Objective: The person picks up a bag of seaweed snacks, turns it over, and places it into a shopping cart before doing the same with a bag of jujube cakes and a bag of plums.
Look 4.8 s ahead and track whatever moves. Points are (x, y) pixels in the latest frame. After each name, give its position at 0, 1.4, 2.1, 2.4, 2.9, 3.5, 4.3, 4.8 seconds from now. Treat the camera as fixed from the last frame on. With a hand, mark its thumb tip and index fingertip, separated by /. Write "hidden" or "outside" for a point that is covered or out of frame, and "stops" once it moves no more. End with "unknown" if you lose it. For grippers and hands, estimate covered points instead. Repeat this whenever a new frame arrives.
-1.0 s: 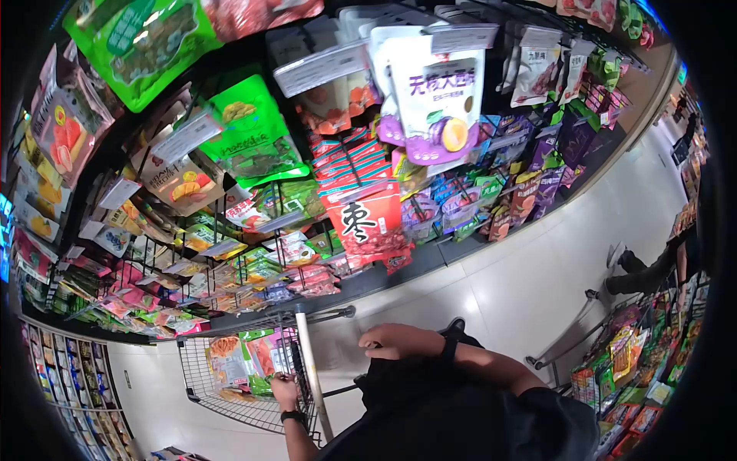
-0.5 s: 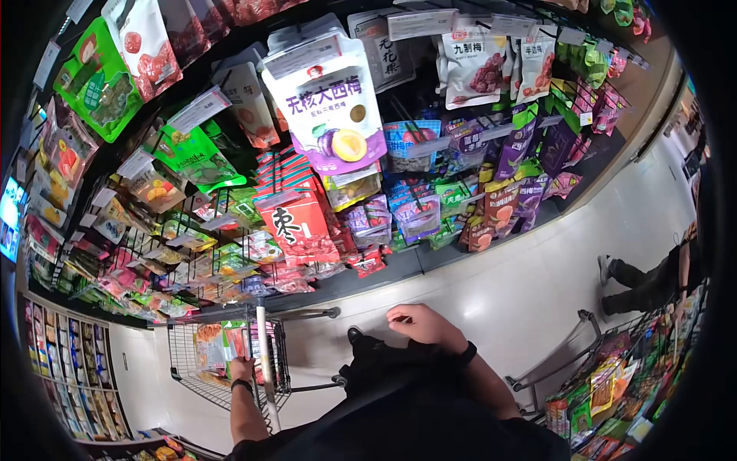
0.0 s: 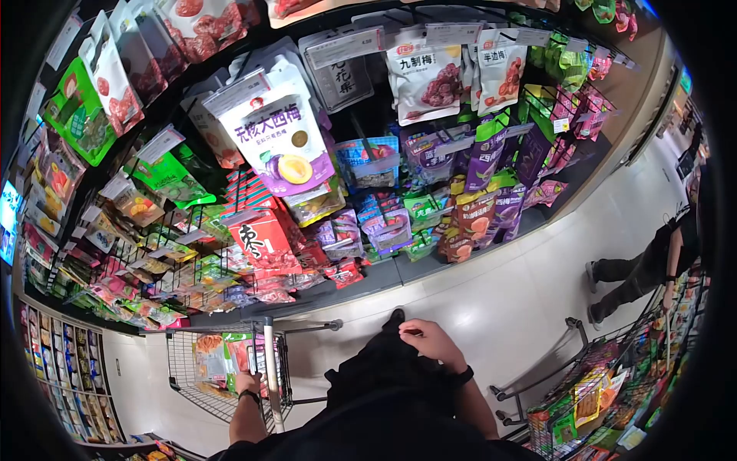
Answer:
white bag of half plums: (500, 73) (500, 73) (500, 73) (500, 73) (500, 73) (501, 69) (534, 86) (518, 87)
metal shopping cart: (230, 369) (276, 358) (340, 357) (364, 354) (383, 350) (385, 355) (391, 352) (393, 352)
left hand: (261, 374)/(253, 376) (316, 376)/(307, 381) (390, 362)/(380, 370) (416, 359)/(407, 367) (436, 353)/(428, 361) stops
right hand: (403, 336)/(402, 330) (459, 198)/(452, 195) (528, 195)/(521, 193) (542, 182)/(534, 178) (532, 92)/(529, 75) (516, 87)/(504, 80) (545, 96)/(536, 86) (528, 95)/(519, 85)

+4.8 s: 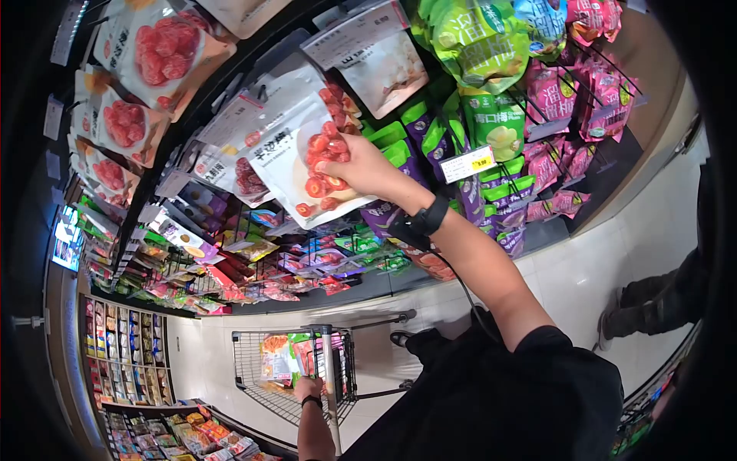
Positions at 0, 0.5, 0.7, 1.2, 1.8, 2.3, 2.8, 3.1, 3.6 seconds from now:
white bag of half plums: (307, 160) (301, 168) (302, 168) (297, 166) (299, 164) (293, 170) (298, 171) (293, 172) (303, 169)
metal shopping cart: (296, 369) (295, 368) (296, 369) (296, 370) (297, 371) (296, 369) (299, 366) (299, 365) (320, 357)
left hand: (319, 380)/(311, 384) (318, 380)/(311, 383) (318, 380)/(311, 383) (319, 379)/(311, 383) (320, 380)/(312, 383) (320, 380)/(313, 383) (322, 379)/(314, 383) (321, 378)/(313, 383) (276, 271)/(267, 256)

